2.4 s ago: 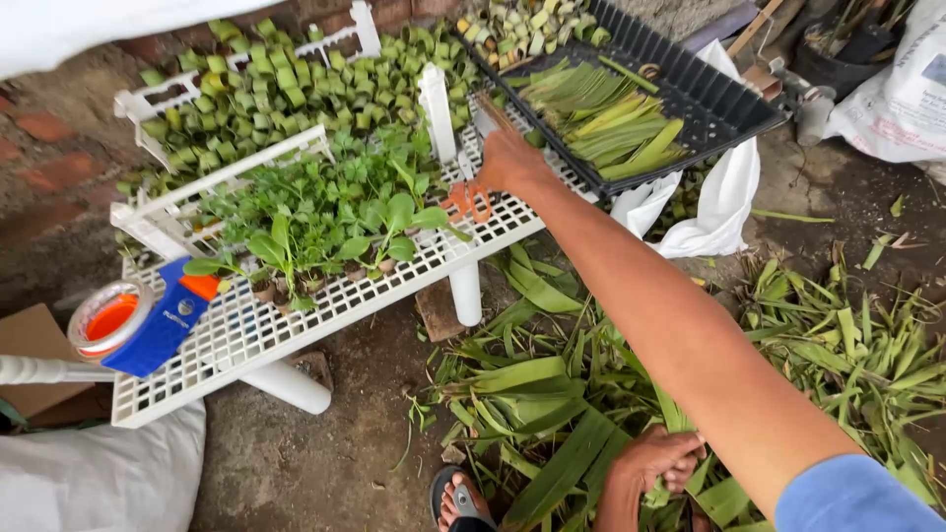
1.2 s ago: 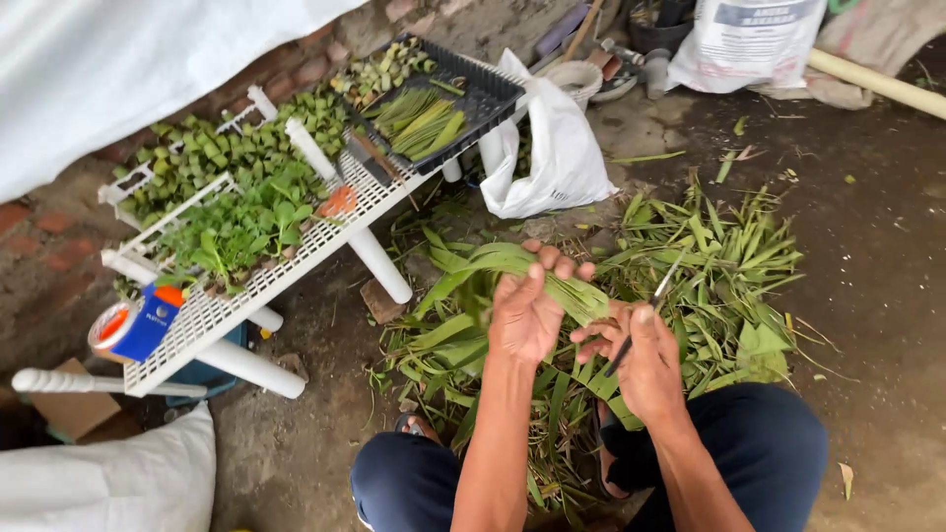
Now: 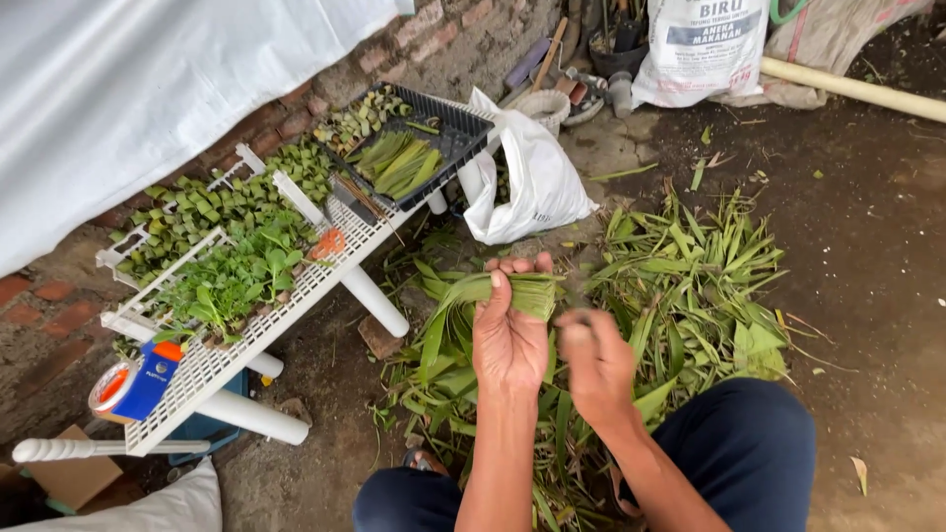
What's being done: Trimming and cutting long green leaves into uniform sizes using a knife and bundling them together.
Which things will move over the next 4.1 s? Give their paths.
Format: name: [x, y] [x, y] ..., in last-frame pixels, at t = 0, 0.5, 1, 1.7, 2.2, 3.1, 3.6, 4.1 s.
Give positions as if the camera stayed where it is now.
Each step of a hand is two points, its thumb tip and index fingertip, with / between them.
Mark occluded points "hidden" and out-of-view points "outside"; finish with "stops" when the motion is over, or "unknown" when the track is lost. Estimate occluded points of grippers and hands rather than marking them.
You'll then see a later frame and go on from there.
bundle of long green leaves: [491, 290] [486, 292] [484, 294] [474, 296] [474, 299] [477, 301] [481, 303] [485, 301]
small black-handled knife: [576, 303] [649, 304] [617, 297] [546, 286] [560, 275] [557, 277] [558, 276] [565, 275]
left hand: [499, 275]/[495, 263] [499, 279]/[491, 264] [502, 281]/[495, 269] [490, 280]/[485, 273] [489, 285]/[488, 278] [493, 286]/[489, 284] [503, 286]/[500, 283] [491, 286]/[495, 278]
right hand: [580, 324]/[558, 320] [657, 312]/[614, 306] [621, 307]/[584, 319] [509, 327]/[536, 278] [520, 296]/[541, 271] [526, 294]/[535, 291] [530, 292]/[535, 276] [535, 294]/[538, 282]

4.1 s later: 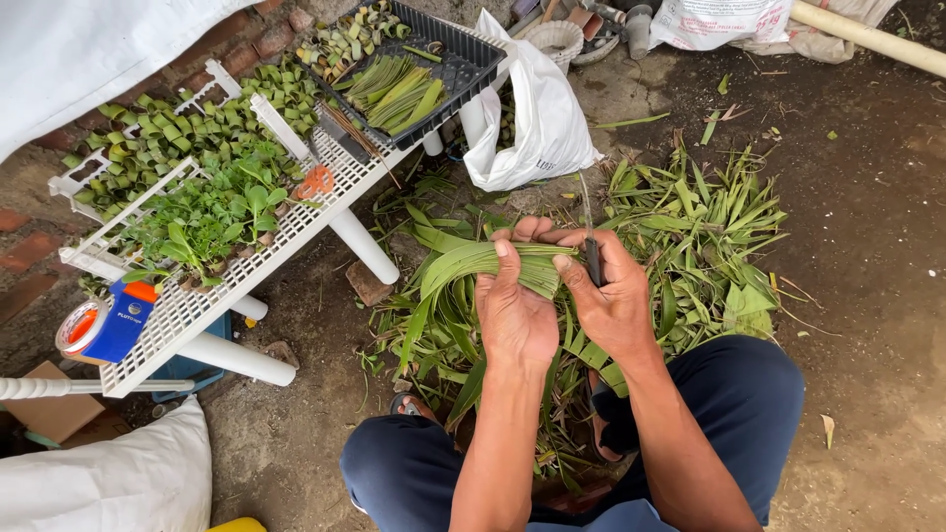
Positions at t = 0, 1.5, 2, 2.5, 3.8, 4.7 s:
small black-handled knife: [590, 236] [588, 247] [602, 227] [607, 244] [559, 251] [605, 260]
left hand: [503, 243]/[507, 234] [493, 250]/[512, 240] [495, 254]/[499, 232] [491, 249]/[485, 233] [492, 252]/[490, 237] [491, 255]/[496, 242]
right hand: [554, 256]/[559, 243] [536, 267]/[561, 232] [565, 241]/[568, 227] [621, 262]/[578, 243] [515, 282]/[542, 231] [611, 287]/[570, 283]

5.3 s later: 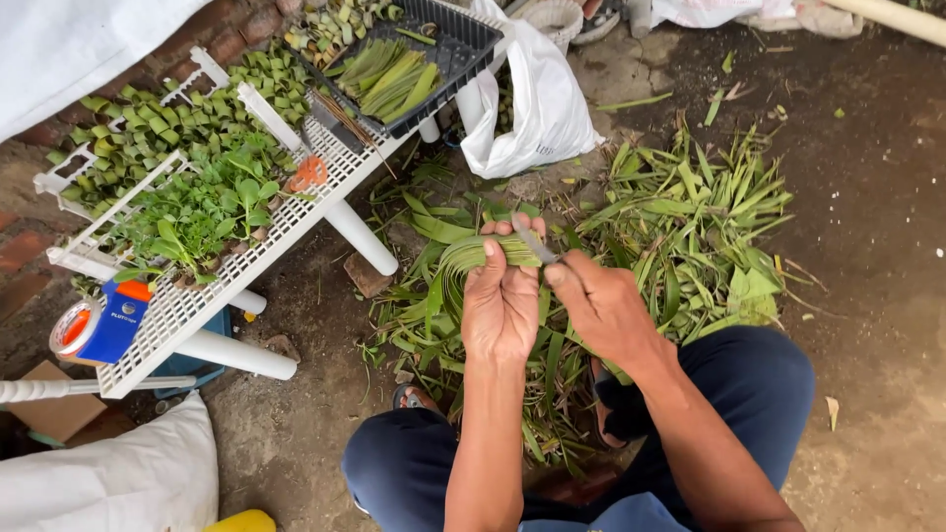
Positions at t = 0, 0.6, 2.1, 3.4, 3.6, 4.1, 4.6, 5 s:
small black-handled knife: [547, 254] [593, 258] [564, 245] [621, 272] [565, 285] [615, 257] [549, 256] [566, 255]
left hand: [492, 246]/[492, 228] [492, 250]/[494, 233] [500, 250]/[497, 231] [488, 253]/[477, 228] [483, 252]/[473, 226] [485, 247]/[474, 221] [480, 247]/[472, 226] [485, 256]/[480, 230]
right hand: [551, 271]/[560, 296] [602, 282]/[563, 292] [583, 259]/[547, 290] [630, 285]/[583, 282] [578, 299]/[542, 304] [609, 272]/[571, 290] [562, 263]/[538, 298] [580, 247]/[539, 286]

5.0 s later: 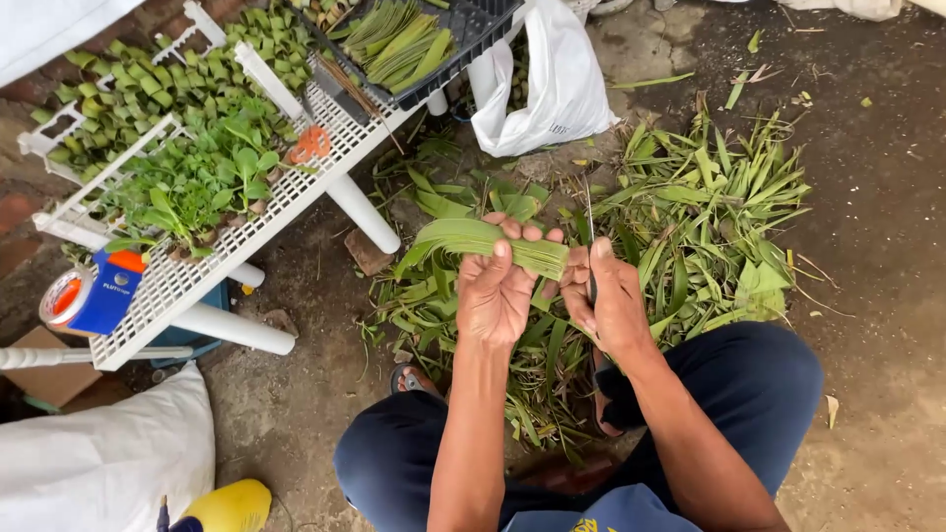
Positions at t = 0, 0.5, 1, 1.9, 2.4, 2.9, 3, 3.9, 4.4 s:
bundle of long green leaves: [488, 242] [483, 254] [484, 278] [492, 279] [485, 276] [549, 307] [555, 331] [543, 354] [548, 364]
small black-handled knife: [591, 245] [577, 277] [578, 337] [586, 316] [556, 299] [589, 337] [579, 337] [575, 362] hidden
left hand: [505, 243]/[501, 215] [514, 266]/[516, 237] [504, 296]/[520, 270] [484, 265]/[485, 264] [478, 260]/[482, 258] [565, 347]/[586, 336] [565, 364]/[586, 352] [555, 388]/[529, 362] [547, 396]/[526, 366]
right hand: [607, 238]/[559, 277] [559, 286]/[553, 298] [564, 312]/[551, 347] [585, 331]/[558, 332] [556, 312]/[546, 324] [562, 293]/[565, 315] [538, 311]/[557, 326] [545, 339]/[557, 342] [540, 353]/[562, 344]

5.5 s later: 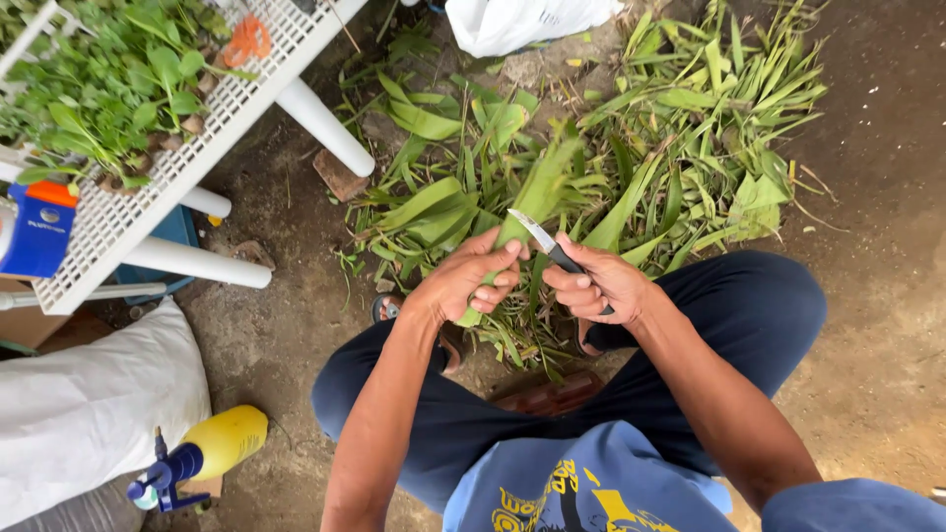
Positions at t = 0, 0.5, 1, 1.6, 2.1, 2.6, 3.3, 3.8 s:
bundle of long green leaves: [522, 222] [519, 222] [523, 233] [532, 240] [536, 230] [513, 236] [511, 214] [508, 149]
small black-handled knife: [553, 250] [619, 181] [566, 221] [567, 224] [660, 138] [573, 276] [557, 251] [532, 181]
left hand: [519, 243]/[532, 249] [517, 245]/[529, 235] [526, 254]/[536, 245] [532, 262]/[537, 250] [530, 259]/[518, 241] [520, 249]/[528, 254] [514, 231]/[511, 229] [499, 177]/[511, 177]
right hand: [560, 224]/[578, 270] [582, 204]/[583, 183] [565, 222]/[551, 213] [560, 226]/[564, 226] [638, 151]/[635, 143] [571, 254]/[550, 265] [558, 235]/[524, 233] [532, 170]/[499, 170]

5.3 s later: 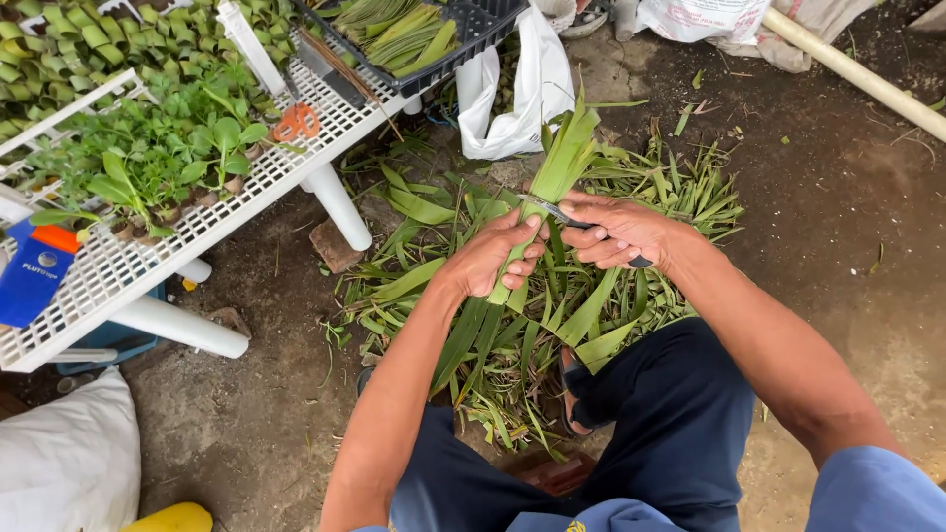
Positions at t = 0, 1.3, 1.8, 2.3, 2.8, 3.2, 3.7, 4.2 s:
bundle of long green leaves: [541, 204] [541, 175] [539, 178] [543, 183] [546, 182] [521, 306] [523, 317] [527, 329]
small black-handled knife: [569, 220] [550, 195] [548, 196] [549, 199] [548, 205] [541, 208] [530, 213] [580, 253]
left hand: [538, 217]/[547, 227] [537, 202]/[547, 211] [533, 202]/[544, 214] [538, 203]/[547, 215] [536, 207]/[546, 217] [518, 193]/[559, 209] [552, 247]/[533, 240] [565, 287]/[546, 273]
right hand: [573, 215]/[543, 198] [563, 199]/[541, 176] [557, 203]/[536, 179] [561, 206]/[541, 181] [569, 214]/[546, 192] [577, 233]/[539, 188] [578, 240]/[537, 195] [595, 268]/[578, 262]

